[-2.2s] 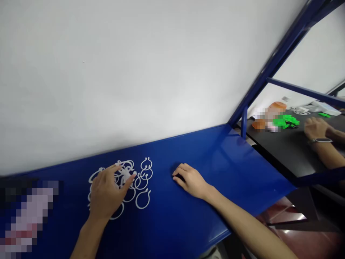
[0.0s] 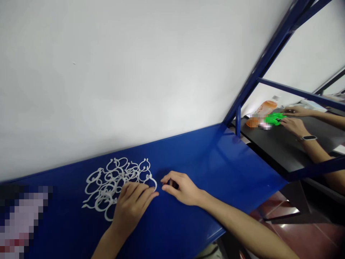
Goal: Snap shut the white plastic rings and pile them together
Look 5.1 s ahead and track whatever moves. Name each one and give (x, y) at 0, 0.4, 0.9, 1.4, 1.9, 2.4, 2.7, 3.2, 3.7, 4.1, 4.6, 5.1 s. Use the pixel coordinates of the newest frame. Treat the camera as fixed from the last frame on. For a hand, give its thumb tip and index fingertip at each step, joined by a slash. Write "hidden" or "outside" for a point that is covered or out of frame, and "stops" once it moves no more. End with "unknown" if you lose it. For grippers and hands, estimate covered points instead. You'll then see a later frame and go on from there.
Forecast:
white plastic ring: (150, 185) (161, 187) (162, 196) (160, 194) (163, 204) (175, 172) (191, 157) stops
white plastic ring: hidden hidden hidden hidden hidden (139, 196) (140, 193) (155, 199) (160, 203) (164, 186) (193, 152) (193, 154)
white plastic ring: (144, 175) (144, 175) (144, 175) (144, 175) (144, 175) (144, 175) (144, 175) (144, 175) (144, 175) (145, 174) (163, 189) (159, 190)
left hand: (154, 192)/(155, 191) (156, 191)/(155, 186) (155, 189)/(156, 191) (157, 189)/(156, 186) (159, 196)/(160, 199) (150, 190)/(145, 179) (146, 190)/(145, 187) (157, 191)/(151, 195) (155, 192)/(155, 195) (155, 186)/(153, 180) (161, 196)/(164, 196) (162, 194)/(159, 186)
right hand: (163, 187)/(162, 183) (165, 181)/(165, 183) (165, 182)/(159, 182) (163, 189)/(162, 188) (165, 196)/(163, 202) (177, 169)/(171, 169) (192, 153)/(190, 150) (159, 198)/(159, 194) (161, 197)/(161, 199) (168, 181)/(164, 184) (196, 148)/(195, 147) (165, 188)/(166, 185)

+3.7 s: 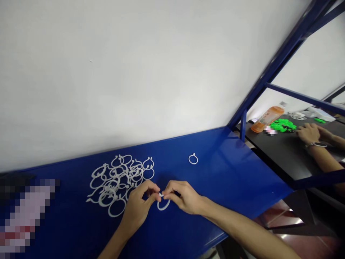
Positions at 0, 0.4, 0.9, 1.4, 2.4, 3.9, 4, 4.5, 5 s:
white plastic ring: (163, 202) (169, 185) (197, 154) stops
white plastic ring: (148, 173) (149, 173) (166, 188) (162, 190) (180, 169) (197, 149) stops
white plastic ring: (148, 165) (148, 165) (148, 165) (148, 165) (149, 165) (168, 198) (168, 199) (169, 204) (192, 155)
left hand: (158, 191)/(158, 194) (158, 186)/(156, 179) (164, 196)/(167, 196) (165, 193)/(162, 186) (158, 182)/(153, 167) (161, 189)/(160, 182) (162, 190)/(162, 189) (163, 191)/(164, 193) (155, 185)/(158, 183)
right hand: (165, 197)/(164, 198) (171, 181)/(168, 183) (200, 149)/(199, 149) (168, 188)/(169, 185) (181, 165)/(177, 166) (168, 190)/(165, 190) (167, 191)/(164, 193) (167, 196)/(165, 201) (193, 150)/(189, 148)

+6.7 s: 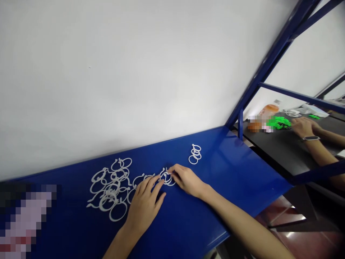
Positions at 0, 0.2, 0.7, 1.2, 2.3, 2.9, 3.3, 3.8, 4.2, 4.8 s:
white plastic ring: (165, 178) (162, 181) (155, 179) (160, 182) (161, 184) (167, 195) (168, 201) (164, 189) (185, 149) (193, 147)
white plastic ring: (167, 176) (165, 179) (169, 181) (159, 179) stops
left hand: (162, 190)/(164, 180) (159, 188)/(159, 183) (157, 187)/(157, 184) (162, 191)/(166, 185) (163, 190)/(158, 185) (159, 192)/(160, 191) (157, 193)/(159, 197) (155, 188)/(155, 190) (159, 189)/(160, 184) (162, 191)/(164, 188)
right hand: (172, 175)/(168, 174) (171, 178)/(167, 180) (173, 176)/(167, 178) (171, 179)/(166, 179) (173, 173)/(168, 173) (166, 188)/(162, 191) (166, 194)/(162, 198) (160, 197)/(160, 188) (187, 154)/(184, 155) (196, 146)/(193, 146)

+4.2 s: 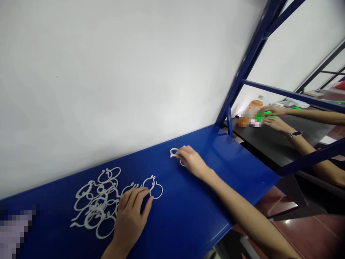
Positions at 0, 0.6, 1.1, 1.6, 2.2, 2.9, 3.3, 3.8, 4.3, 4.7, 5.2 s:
white plastic ring: (175, 153) (184, 149) stops
white plastic ring: (156, 191) (156, 191) (157, 193) (166, 191) (163, 199) (158, 202) (171, 160) (179, 154) (176, 153) stops
white plastic ring: (149, 184) (149, 184) (149, 184) (149, 184) (149, 184) (149, 184) (149, 184) (149, 184) (152, 192) (157, 198) (159, 207)
left hand: (149, 197)/(150, 192) (154, 198)/(156, 194) (157, 200)/(160, 200) (154, 196)/(157, 189) (156, 203)/(157, 199) (149, 201)/(155, 201) (149, 198)/(152, 191) (149, 195)/(149, 193) (153, 200)/(156, 200) (151, 203)/(152, 194) (155, 207)/(156, 202)
right hand: (177, 157)/(174, 158) (187, 148)/(184, 148) (158, 191)/(158, 187) (164, 185)/(161, 186) (160, 192)/(158, 194) (158, 200)/(156, 199) (176, 165)/(172, 166) (185, 155)/(180, 153) (157, 197)/(156, 189) (160, 193)/(159, 191) (160, 198)/(158, 202)

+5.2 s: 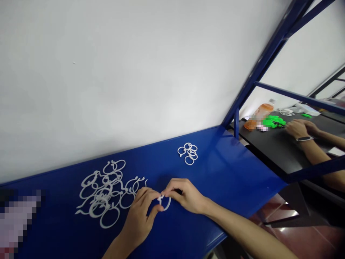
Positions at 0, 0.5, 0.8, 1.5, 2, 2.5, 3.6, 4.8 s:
white plastic ring: (164, 202) (165, 209) (165, 209) (163, 192) (161, 186) (183, 155) stops
white plastic ring: (140, 186) (140, 186) (140, 186) (140, 186) (140, 186) (142, 188) (158, 197) (164, 205)
left hand: (160, 202)/(161, 198) (157, 201)/(160, 210) (157, 200)/(160, 209) (158, 198)/(160, 197) (155, 196)/(158, 191) (146, 187)/(144, 179) (158, 197)/(154, 196) (157, 198)/(159, 198)
right hand: (165, 194)/(162, 198) (165, 200)/(161, 205) (165, 201)/(162, 204) (168, 192)/(164, 193) (169, 190)/(166, 189) (187, 158)/(186, 159) (165, 196)/(163, 194) (166, 200)/(162, 200)

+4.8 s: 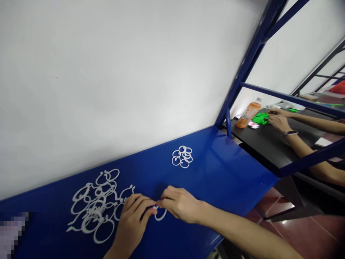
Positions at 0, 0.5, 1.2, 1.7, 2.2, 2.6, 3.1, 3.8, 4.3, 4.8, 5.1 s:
white plastic ring: (160, 212) (186, 155) stops
white plastic ring: (127, 196) (129, 194) (141, 201) (152, 208) (160, 209) (165, 214) (189, 157) (193, 156) stops
white plastic ring: (121, 212) (121, 212) (121, 212) (121, 212) (121, 212) (121, 212) (130, 207) (138, 204) (138, 206) (147, 206) (156, 213)
left hand: (153, 205)/(155, 205) (139, 194)/(132, 182) (147, 199)/(149, 188) (153, 204)/(150, 199) (154, 206)/(153, 204) (156, 207)/(159, 213) (138, 201)/(144, 190) (141, 199)/(143, 194) (143, 202)/(148, 196) (147, 197)/(147, 189) (153, 201)/(151, 194)
right hand: (162, 207)/(158, 207) (186, 151)/(184, 151) (170, 178)/(166, 175) (154, 220)/(153, 200) (160, 201)/(157, 201) (163, 208)/(159, 209) (190, 155)/(188, 154) (198, 154)/(196, 153) (199, 151)/(198, 151) (157, 208)/(156, 192) (161, 199)/(158, 199)

